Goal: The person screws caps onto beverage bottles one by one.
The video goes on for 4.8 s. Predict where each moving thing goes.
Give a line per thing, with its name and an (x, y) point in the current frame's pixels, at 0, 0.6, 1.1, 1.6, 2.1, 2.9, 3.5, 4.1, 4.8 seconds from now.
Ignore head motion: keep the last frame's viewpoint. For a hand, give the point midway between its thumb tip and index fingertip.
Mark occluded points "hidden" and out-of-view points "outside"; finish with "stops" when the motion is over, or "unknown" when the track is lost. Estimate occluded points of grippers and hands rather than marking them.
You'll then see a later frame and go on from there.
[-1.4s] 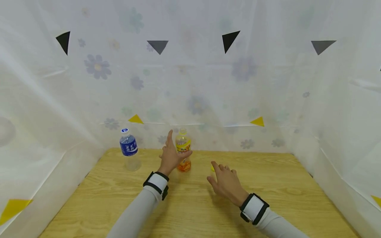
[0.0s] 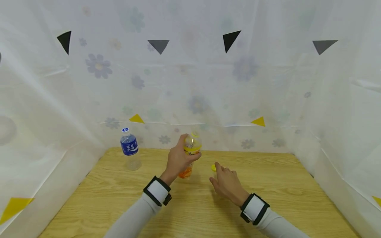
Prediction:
iced tea bottle with yellow label: (190, 155) (194, 166) (196, 166) stops
left hand: (197, 144) (203, 157) stops
right hand: (215, 172) (218, 173) (218, 173) (219, 172) (217, 152) (215, 171) (216, 164) (214, 164) (215, 173)

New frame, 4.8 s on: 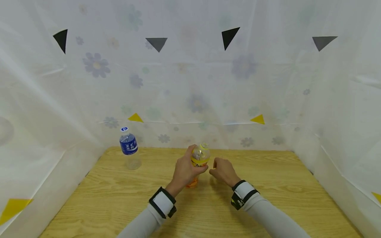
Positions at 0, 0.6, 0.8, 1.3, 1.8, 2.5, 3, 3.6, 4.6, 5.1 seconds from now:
yellow bottle cap: (213, 167) (213, 173) (213, 175) (215, 164) (213, 138) (208, 144) stops
right hand: (215, 171) (216, 175) (215, 177) (215, 166) (213, 140) (208, 144) (208, 145) (207, 147) (209, 144) (210, 145)

